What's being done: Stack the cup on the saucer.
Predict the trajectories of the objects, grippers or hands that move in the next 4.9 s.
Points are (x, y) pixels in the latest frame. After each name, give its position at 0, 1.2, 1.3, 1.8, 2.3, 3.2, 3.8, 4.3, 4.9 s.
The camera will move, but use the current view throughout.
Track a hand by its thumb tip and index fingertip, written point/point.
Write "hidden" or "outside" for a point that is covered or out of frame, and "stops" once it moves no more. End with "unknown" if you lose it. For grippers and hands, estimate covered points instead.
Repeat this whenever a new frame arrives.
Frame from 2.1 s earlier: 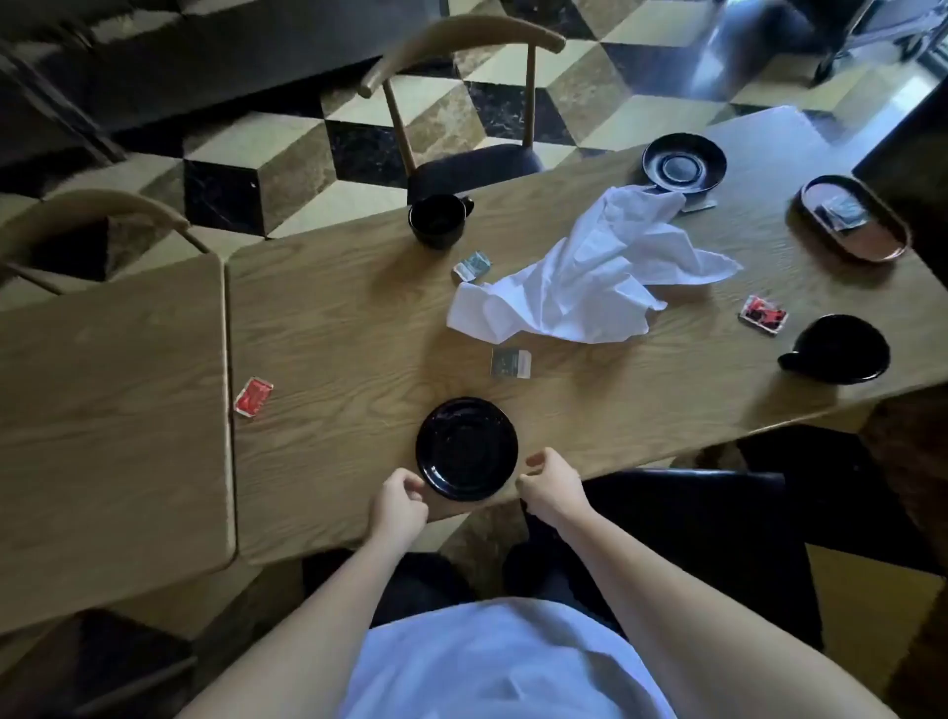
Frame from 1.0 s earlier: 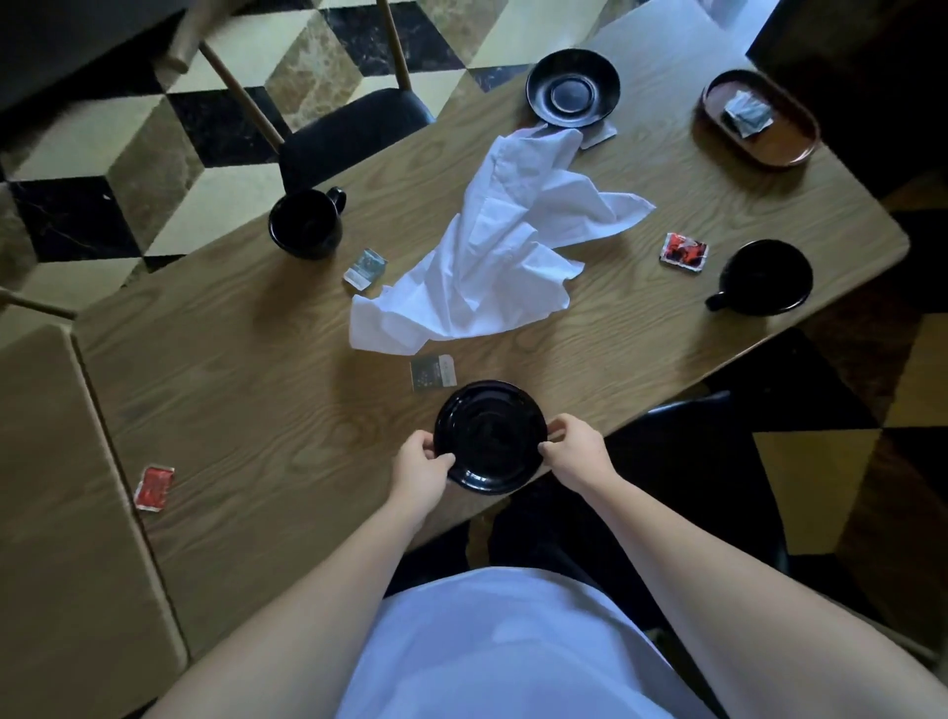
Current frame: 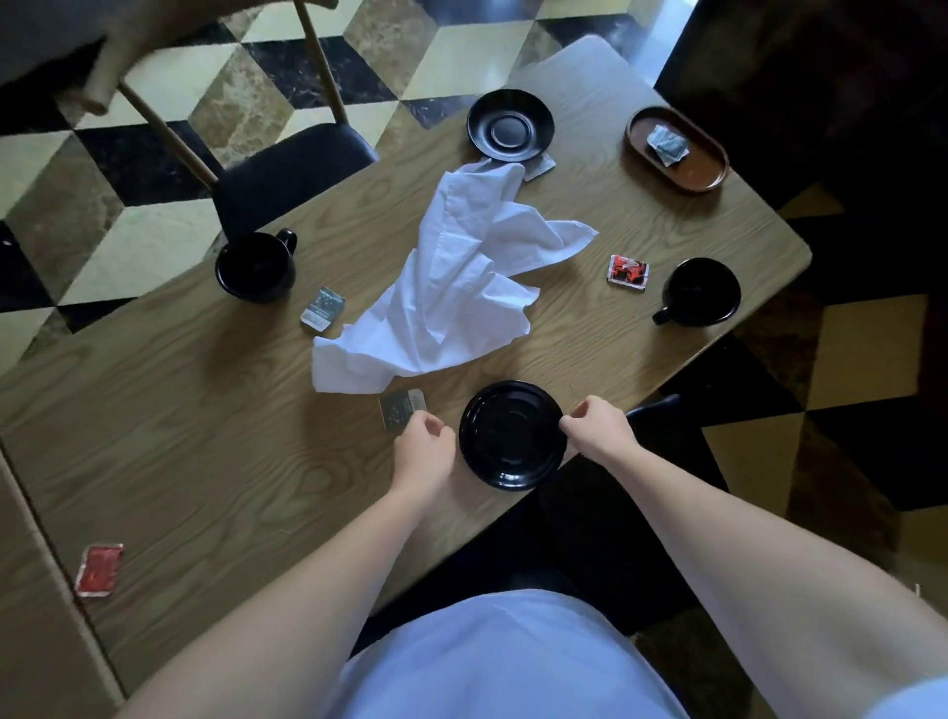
black saucer: (510, 126) (511, 130) (507, 124) (375, 171) (357, 208) stops
black cup: (701, 292) (701, 292) (701, 292) (701, 292) (701, 292) (701, 292) (701, 292) (695, 295) (592, 354)
left hand: (443, 427)/(446, 428) (476, 136)/(472, 151) (470, 132)/(467, 145) (348, 205)/(344, 205) (327, 244)/(328, 251) (524, 414)/(531, 420) (657, 338)/(635, 331) (680, 303)/(668, 320) (578, 374)/(574, 399)
right hand: (565, 422)/(572, 423) (544, 139)/(543, 149) (543, 135)/(546, 147) (420, 163)/(421, 169) (397, 191)/(407, 196) (584, 424)/(581, 420) (715, 342)/(715, 347) (713, 301)/(703, 301) (621, 365)/(607, 355)

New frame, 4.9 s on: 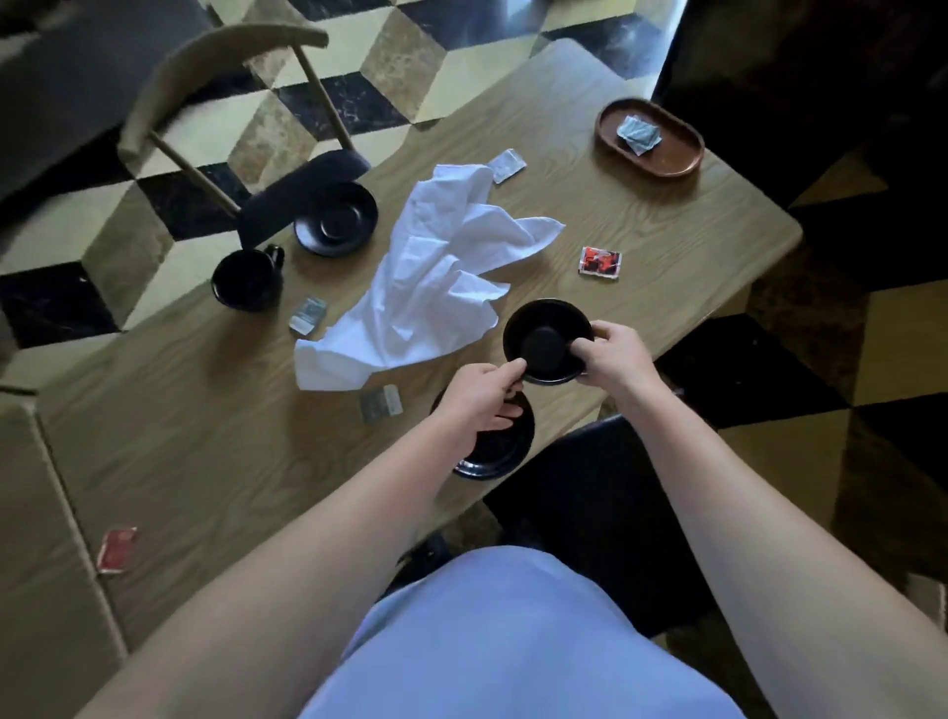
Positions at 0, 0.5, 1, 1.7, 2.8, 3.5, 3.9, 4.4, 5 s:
black cup: (547, 341) (491, 421) (488, 423) (485, 424) (490, 434) stops
black cup: (246, 279) (246, 279) (246, 279) (246, 279) (246, 279) (246, 279) (251, 280) (251, 279) (307, 208)
left hand: (523, 358)/(522, 384) (463, 439)/(459, 460) (457, 436)/(459, 457) (450, 438)/(448, 454) (256, 375)/(259, 377) (227, 296)/(216, 297) (245, 301)/(228, 297) (246, 304)/(235, 287) (277, 234)/(287, 204)
right hand: (575, 350)/(563, 342) (521, 435)/(514, 435) (514, 431)/(508, 435) (499, 426)/(499, 422) (284, 333)/(293, 333) (284, 261)/(278, 262) (272, 272)/(269, 248) (274, 271)/(257, 251) (337, 207)/(316, 191)

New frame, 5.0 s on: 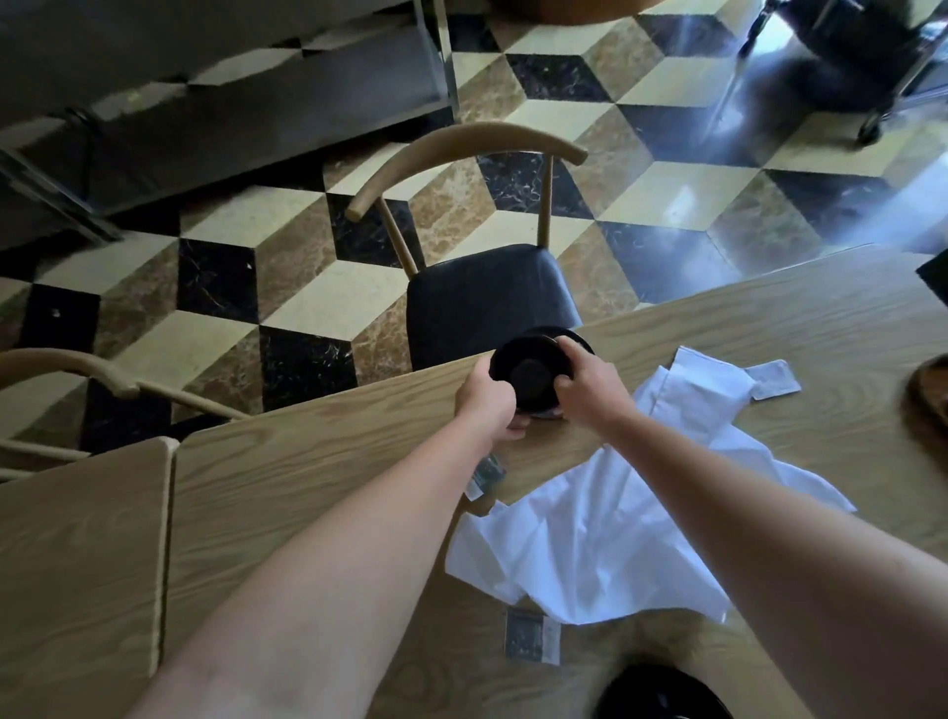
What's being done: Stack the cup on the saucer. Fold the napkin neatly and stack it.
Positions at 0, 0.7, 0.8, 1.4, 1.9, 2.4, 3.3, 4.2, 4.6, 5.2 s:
black cup: (530, 372) (556, 327) (553, 336) (548, 361) stops
white cloth napkin: (689, 437) (689, 437) (689, 437) (689, 437) (689, 437) (689, 437) (680, 456) (698, 470) (625, 418) outside
left hand: (492, 399)/(508, 358) (523, 338)/(524, 326) (520, 352)/(526, 334) (521, 373)/(524, 347) (520, 360)/(506, 348) (566, 611)/(572, 616) (675, 480)/(638, 450) (722, 406)/(703, 406) (542, 378)/(564, 386) outside
right hand: (567, 386)/(545, 352) (593, 325)/(576, 314) (591, 341)/(572, 319) (578, 371)/(566, 338) (574, 379)/(590, 342) (614, 592)/(612, 573) (642, 520)/(638, 543) (679, 528)/(657, 554) (768, 527)/(755, 498) unknown

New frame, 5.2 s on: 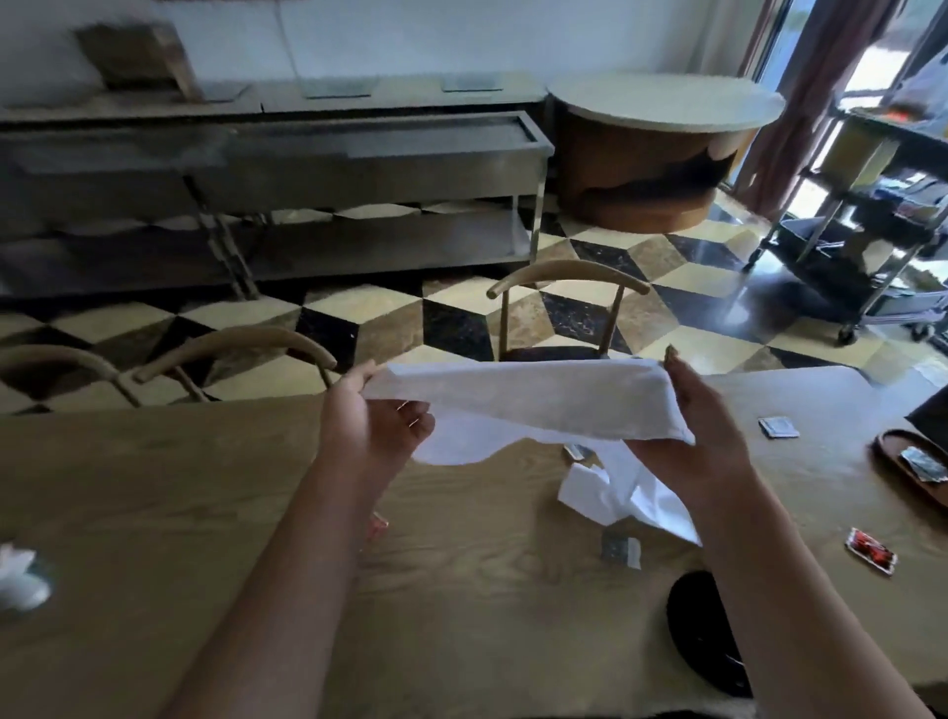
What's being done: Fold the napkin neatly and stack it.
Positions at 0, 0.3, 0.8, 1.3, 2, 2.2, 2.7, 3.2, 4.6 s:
white cloth napkin: (526, 403) (469, 502) (468, 573) (460, 333) (444, 484) (452, 538) (449, 539) (451, 489) (452, 479)
left hand: (388, 366)/(405, 378) (392, 445)/(415, 448) (408, 508)/(423, 516) (338, 255)/(358, 260) (350, 546)/(359, 549) (343, 642)/(338, 649) (312, 642)/(304, 643) (344, 477)/(338, 473) (474, 546)/(472, 544)
right hand: (660, 357)/(627, 360) (587, 411)/(520, 440) (518, 498)/(539, 499) (553, 242)/(546, 256) (538, 544)/(542, 549) (554, 638)/(563, 640) (580, 621)/(579, 611) (561, 465)/(561, 463) (523, 445)/(531, 434)

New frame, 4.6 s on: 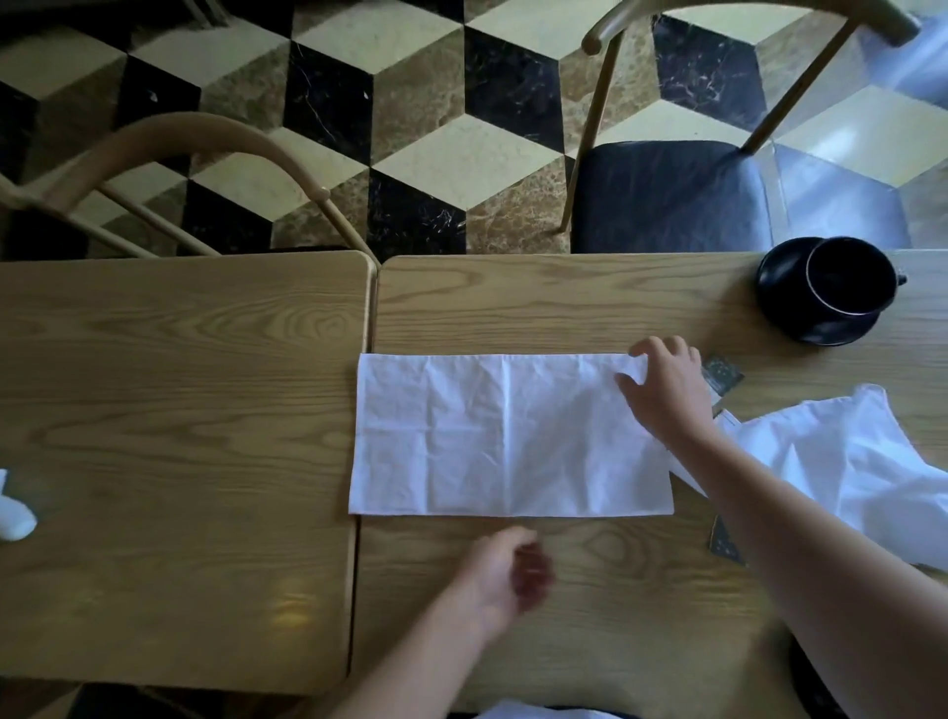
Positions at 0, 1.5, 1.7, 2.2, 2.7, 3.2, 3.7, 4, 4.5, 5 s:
white cloth napkin: (508, 434) (509, 433) (506, 433) (499, 472) (589, 695) (671, 495) (545, 398) (522, 496) (518, 476) (515, 422)
left hand: (535, 543)/(534, 549) (581, 515)/(588, 524) (621, 485)/(631, 503) (595, 527)/(593, 526) (440, 602)/(498, 674) (589, 536)/(635, 541) (438, 437)/(446, 416) (449, 612)/(434, 592) (433, 563)/(428, 561) (443, 366)/(441, 375)
right hand: (618, 379)/(634, 357) (623, 382)/(623, 340) (600, 380)/(608, 353) (503, 446)/(533, 452) (682, 597)/(676, 702) (778, 335)/(793, 371) (680, 427)/(683, 430) (603, 615)/(604, 624) (617, 564)/(602, 561) (588, 372)/(591, 390)

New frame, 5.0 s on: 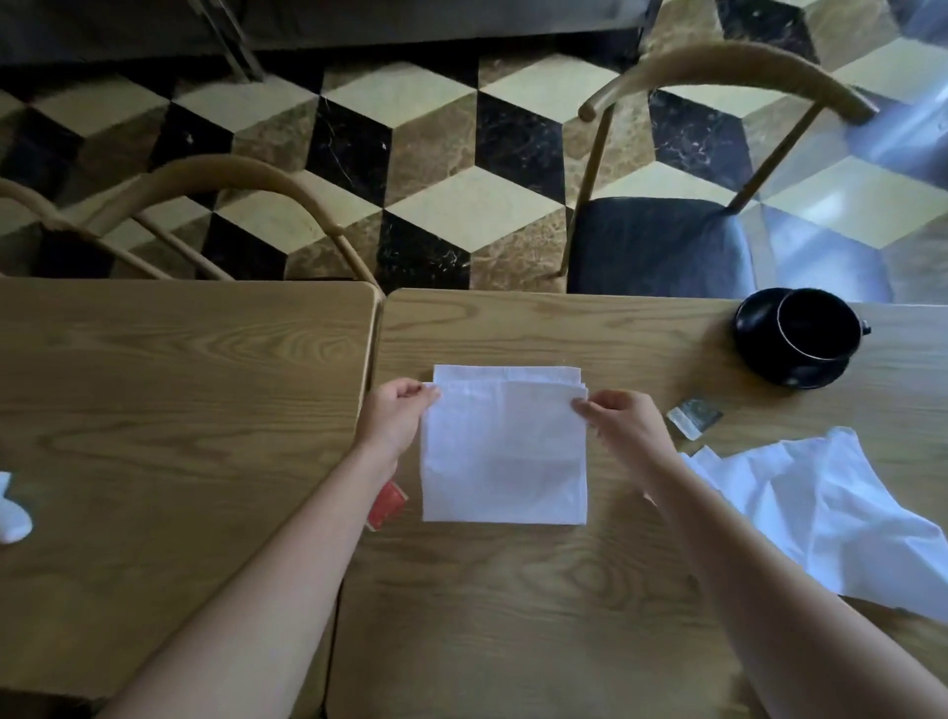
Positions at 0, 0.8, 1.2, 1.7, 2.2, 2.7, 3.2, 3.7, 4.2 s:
white cloth napkin: (504, 448) (505, 437) (505, 437) (505, 437) (508, 462) (499, 585) (500, 541) (500, 534) (500, 529)
left hand: (437, 389)/(435, 398) (478, 424)/(466, 435) (467, 498)/(462, 506) (422, 504)/(412, 512) (428, 520)/(417, 517) (415, 651)/(394, 648) (424, 518)/(424, 530) (422, 508)/(414, 506) (474, 575)/(484, 555)
right hand: (573, 401)/(576, 418) (557, 409)/(560, 414) (519, 520)/(498, 520) (588, 503)/(596, 504) (570, 518)/(574, 538) (577, 674)/(582, 678) (574, 519)/(568, 529) (583, 504)/(580, 511) (489, 587)/(492, 576)

